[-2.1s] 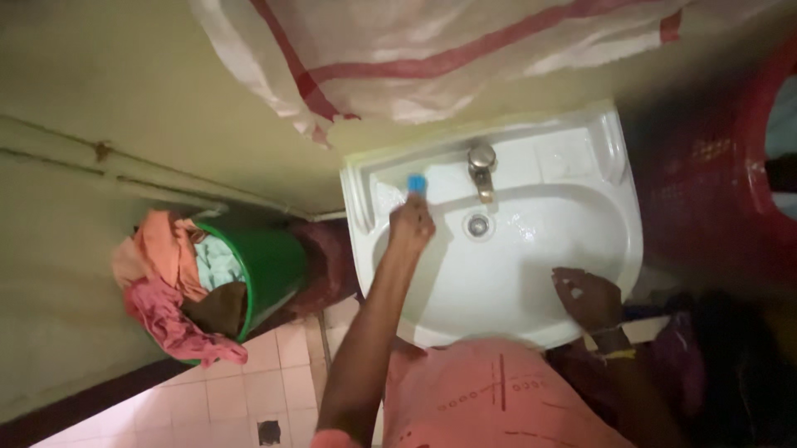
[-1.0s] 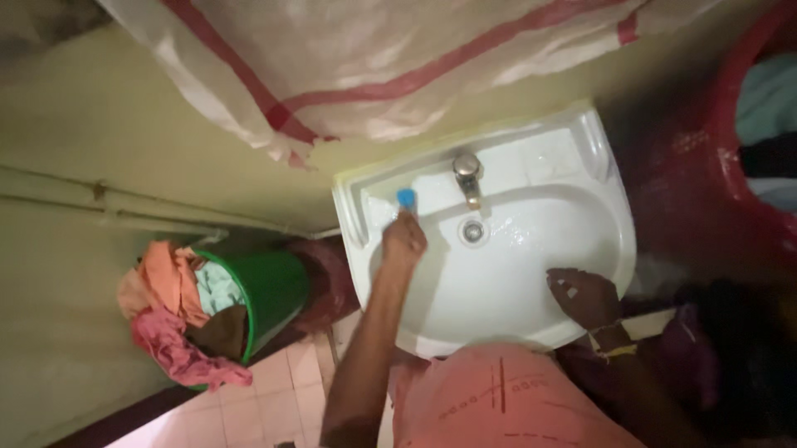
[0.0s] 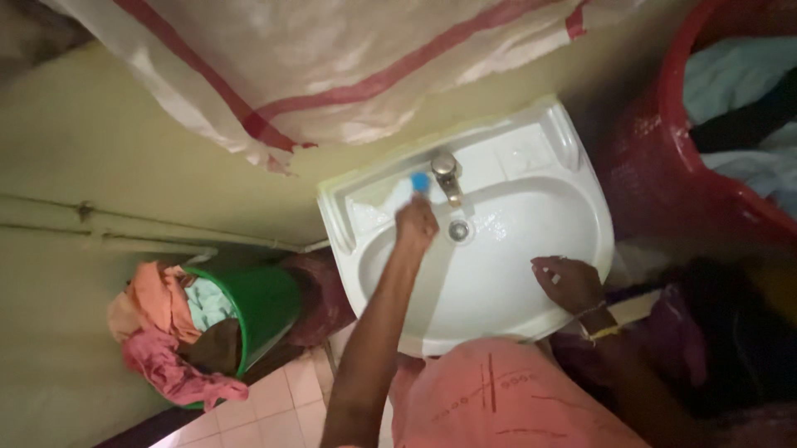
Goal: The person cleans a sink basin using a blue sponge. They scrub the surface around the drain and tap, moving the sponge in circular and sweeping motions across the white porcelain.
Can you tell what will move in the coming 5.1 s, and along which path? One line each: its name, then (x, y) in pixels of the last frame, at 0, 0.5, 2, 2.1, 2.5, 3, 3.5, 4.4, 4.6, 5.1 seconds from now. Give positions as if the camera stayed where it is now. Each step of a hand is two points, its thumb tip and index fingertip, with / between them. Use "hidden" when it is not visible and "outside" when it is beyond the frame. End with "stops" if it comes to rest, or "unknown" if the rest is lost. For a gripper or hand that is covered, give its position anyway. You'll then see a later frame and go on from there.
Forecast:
blue scrub brush with handle: (420, 187) (453, 223) (466, 166) (465, 169) (464, 187) (472, 180) (524, 165) (548, 149) (489, 173) (552, 160)
left hand: (417, 194)/(423, 206) (451, 232)/(467, 237) (449, 250)/(462, 249) (449, 251)/(462, 252) (445, 220)/(448, 213) (460, 206)/(456, 169) (460, 207)/(454, 166) stops
right hand: (538, 270)/(535, 263) (473, 240)/(465, 254) (479, 183)/(483, 200) (475, 181)/(487, 197) (476, 197)/(478, 200) (495, 196)/(492, 197) (551, 180)/(551, 182) (556, 177)/(557, 181) (519, 185)/(517, 184) (580, 173)/(582, 173)

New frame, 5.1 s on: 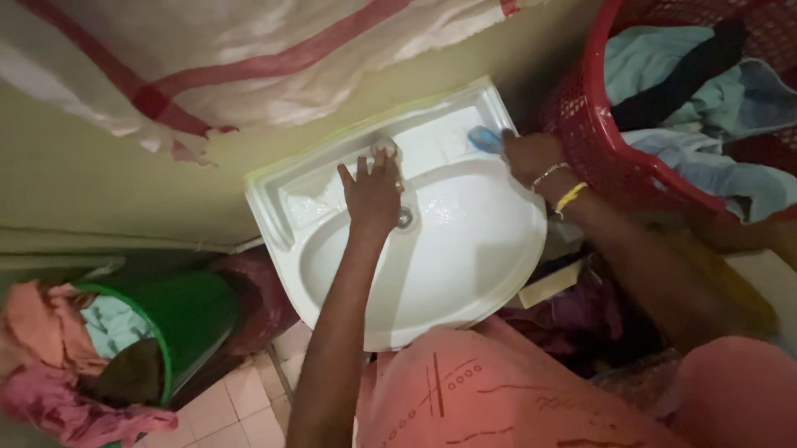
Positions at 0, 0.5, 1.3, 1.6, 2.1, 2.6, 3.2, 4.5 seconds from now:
blue scrub brush with handle: (487, 142) (509, 186) (469, 231) (378, 306) (386, 295) (395, 283) (358, 293) (371, 297)
left hand: (396, 190)/(390, 154) (395, 187)/(390, 156) (391, 190)/(384, 155) (387, 188)/(385, 153) (376, 228)/(371, 192) (342, 281)/(330, 257) (338, 285)/(327, 263) (348, 282)/(337, 259)
right hand: (513, 154)/(514, 154) (530, 194)/(527, 189) (479, 245)/(474, 242) (400, 302)/(398, 303) (378, 294)/(381, 296) (417, 282)/(410, 282) (372, 296)/(365, 297) (388, 298)/(389, 300)

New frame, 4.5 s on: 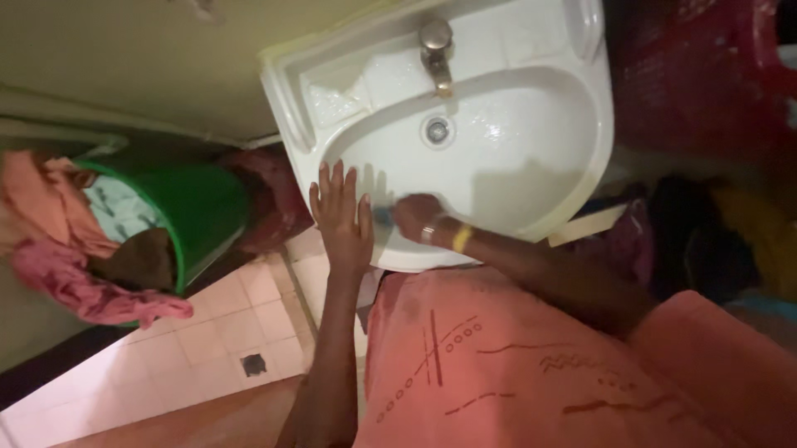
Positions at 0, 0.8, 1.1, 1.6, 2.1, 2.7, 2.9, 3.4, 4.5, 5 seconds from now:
blue scrub brush with handle: (385, 217) (443, 206) (432, 185) (443, 196) (464, 95) (447, 103) (444, 103) (415, 114) (416, 119) (434, 110)
left hand: (364, 197)/(353, 171) (419, 147)/(413, 88) (441, 81)/(439, 14) (434, 163)/(425, 145) (440, 146)/(441, 141) (444, 115)/(455, 124) (445, 117)/(452, 130) (424, 120)/(426, 131) (417, 130)/(419, 136) (428, 117)/(430, 122)
right hand: (403, 219)/(404, 221) (464, 205)/(446, 203) (443, 185)/(437, 180) (459, 194)/(470, 198) (465, 110)/(459, 117) (455, 110)/(452, 123) (453, 118)/(451, 137) (482, 139)/(467, 156) (523, 184)/(530, 145) (505, 190)/(514, 143)

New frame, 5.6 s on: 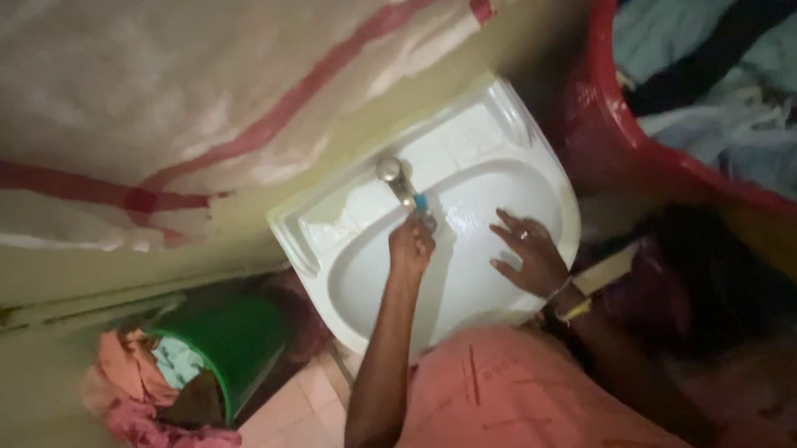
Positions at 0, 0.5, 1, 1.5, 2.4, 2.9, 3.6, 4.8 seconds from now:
blue scrub brush with handle: (420, 203) (415, 204) (410, 210) (418, 209) (415, 209) (410, 215) (409, 211) (347, 253)
left hand: (413, 218)/(416, 221) (408, 216)/(415, 218) (408, 219)/(414, 223) (416, 223)/(418, 222) (410, 221)/(415, 225) (404, 220)/(407, 222) (399, 217)/(401, 217) (347, 263)/(350, 266)

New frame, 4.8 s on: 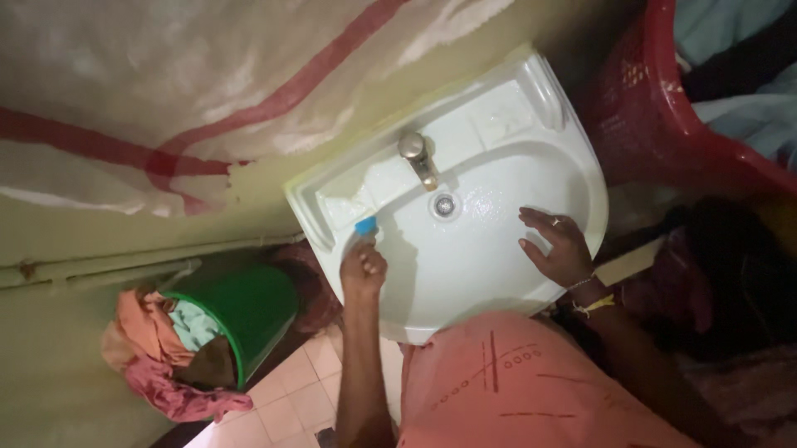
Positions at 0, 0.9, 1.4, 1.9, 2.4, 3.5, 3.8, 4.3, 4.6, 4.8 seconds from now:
blue scrub brush with handle: (365, 229) (399, 206) (388, 209) (421, 197) (465, 173) (469, 155) (441, 185) (443, 177) (408, 199) (400, 209)
left hand: (365, 239)/(367, 242) (401, 214)/(397, 218) (387, 219)/(392, 222) (420, 198)/(419, 200) (454, 173)/(459, 180) (463, 170)/(470, 173) (437, 193)/(439, 192) (431, 187)/(437, 194) (402, 207)/(402, 210) (393, 216)/(393, 221)

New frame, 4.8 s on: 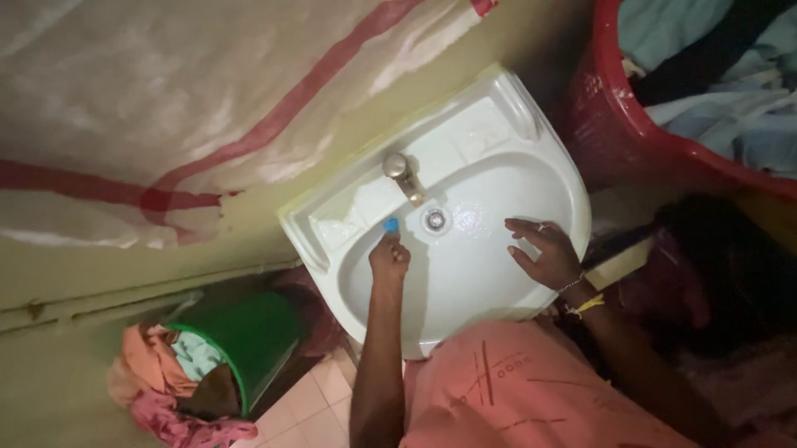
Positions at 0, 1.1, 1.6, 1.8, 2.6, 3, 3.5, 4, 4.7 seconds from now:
blue scrub brush with handle: (391, 228) (360, 248) (326, 251) (331, 237) (356, 223) (356, 216) (364, 208) (377, 250) (349, 260)
left hand: (385, 234)/(385, 240) (356, 254)/(354, 261) (339, 270)/(350, 271) (337, 252)/(339, 255) (355, 235)/(355, 240) (356, 233)/(352, 233) (362, 230)/(362, 231) (381, 271)/(383, 266) (355, 265)/(353, 275)
right hand: (511, 249)/(506, 223) (508, 251)/(503, 227) (508, 250)/(503, 226) (509, 250)/(504, 226) (507, 251)/(501, 226) (510, 251)/(504, 227) (488, 267)/(478, 225) (482, 263)/(478, 222) (490, 253)/(489, 216)

